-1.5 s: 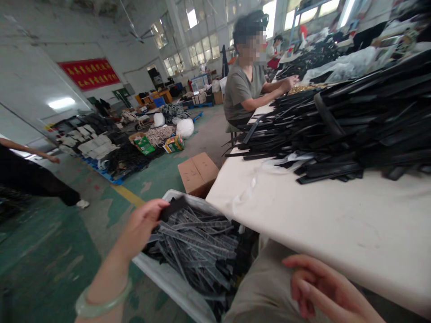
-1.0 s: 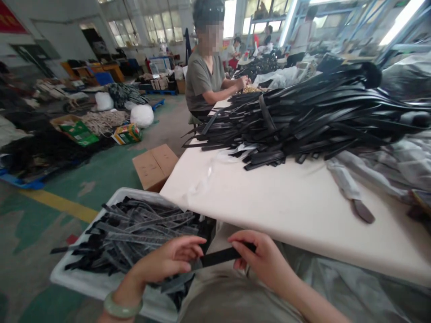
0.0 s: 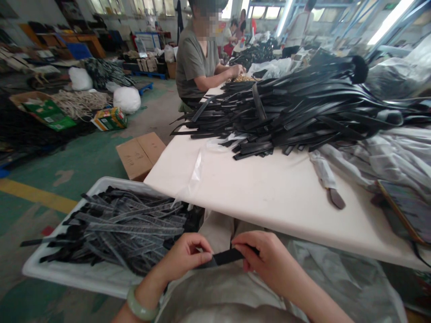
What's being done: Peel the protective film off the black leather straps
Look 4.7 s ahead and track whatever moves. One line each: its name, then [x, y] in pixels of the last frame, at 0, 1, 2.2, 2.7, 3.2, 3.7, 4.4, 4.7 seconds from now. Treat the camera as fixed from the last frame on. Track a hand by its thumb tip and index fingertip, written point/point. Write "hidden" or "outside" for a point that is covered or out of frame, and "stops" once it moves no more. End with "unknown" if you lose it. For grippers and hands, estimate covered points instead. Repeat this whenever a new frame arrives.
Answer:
black leather strap: hidden hidden hidden hidden [345, 124] [323, 144] [304, 146] [313, 146]
clear plastic film sleeve: hidden hidden [235, 187] [262, 183] [253, 188] [235, 195] [241, 196] [240, 198]
left hand: [215, 258]/[211, 258] [110, 205]/[110, 207] unknown
right hand: [236, 244]/[231, 253] [265, 213]/[257, 207] [230, 203]/[225, 198] [256, 194]/[255, 202] [320, 128]/[313, 132] [286, 170]/[281, 179] [258, 178]/[257, 190] [269, 173]/[268, 184]

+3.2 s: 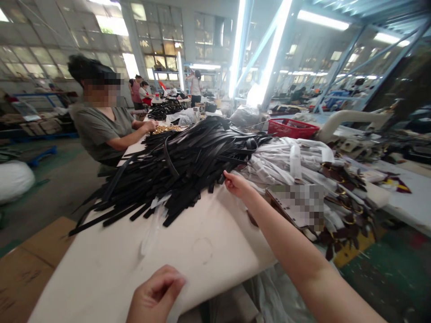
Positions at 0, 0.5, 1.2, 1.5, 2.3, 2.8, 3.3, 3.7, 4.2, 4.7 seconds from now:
black leather strap: [234, 164] [218, 203] [209, 208] [212, 208] [208, 212] [204, 232] [210, 236] [200, 241] [210, 239] [220, 236]
clear plastic film sleeve: [176, 292] [169, 303] [175, 301] [175, 304] [178, 291] [179, 302] [181, 315] outside outside outside
left hand: [187, 277]/[184, 291] [178, 287]/[173, 300] [180, 290]/[177, 303] [180, 289]/[178, 303] [184, 287]/[186, 301] unknown
right hand: [223, 171]/[221, 174] [197, 250]/[203, 253] [177, 276]/[187, 282] [185, 264]/[193, 268] [176, 282]/[184, 286] [188, 252]/[184, 263] [185, 274]/[180, 275] [189, 280]/[184, 243] [210, 237]/[212, 218] [192, 253]/[198, 263]

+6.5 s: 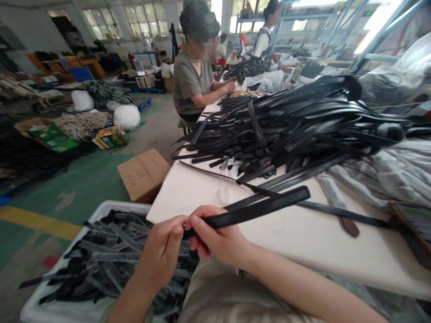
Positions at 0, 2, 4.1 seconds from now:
black leather strap: [279, 187] [279, 187] [367, 229]
clear plastic film sleeve: [226, 191] [226, 191] [225, 229]
left hand: [183, 223]/[196, 232] [182, 228]/[180, 213] [208, 196]/[216, 209]
right hand: [190, 218]/[186, 231] [276, 218]/[272, 222] [347, 235]/[335, 266]

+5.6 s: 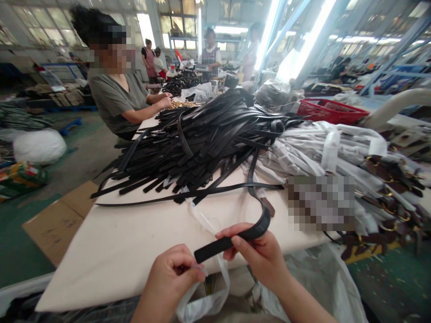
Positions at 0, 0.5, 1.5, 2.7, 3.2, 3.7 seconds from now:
black leather strap: [263, 223] [264, 224] [226, 223] hidden [273, 280] [259, 270]
clear plastic film sleeve: [209, 301] [210, 296] hidden hidden hidden outside
right hand: [232, 240]/[223, 236] [232, 239]/[225, 236] [197, 256]/[186, 263] unknown

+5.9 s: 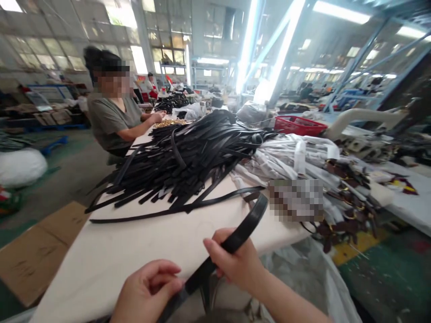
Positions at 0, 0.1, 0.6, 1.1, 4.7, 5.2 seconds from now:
black leather strap: [205, 267] [200, 276] [193, 271] [175, 256] hidden hidden
clear plastic film sleeve: hidden [174, 307] [177, 288] [157, 280] hidden hidden
clear plastic film sleeve: hidden hidden hidden hidden [151, 245] [174, 238]
right hand: [196, 253]/[211, 271] [192, 259]/[205, 276] [216, 219]/[215, 237] [188, 228]/[187, 243] [161, 251]/[151, 259] [191, 212]/[189, 225]

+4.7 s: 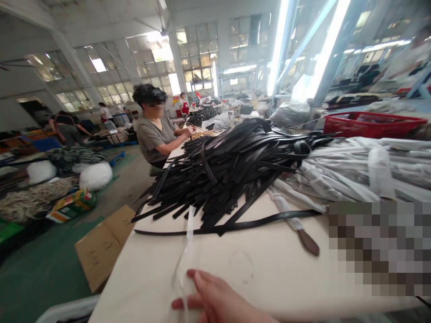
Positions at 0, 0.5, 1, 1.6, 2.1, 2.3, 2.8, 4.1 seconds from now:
black leather strap: [226, 228] [226, 228] [226, 228] [226, 228] [226, 228] [226, 228] [226, 228] [234, 290]
clear plastic film sleeve: [184, 269] [207, 266] [230, 297] [249, 296] [234, 296] [233, 301] [191, 285] [148, 299]
right hand: [193, 281]/[184, 284] [225, 238]/[223, 251] [231, 278]/[237, 289] [252, 292]/[235, 257] [241, 282]/[242, 260] [246, 292]/[235, 261] [220, 246]/[216, 234] [191, 268]/[195, 278]

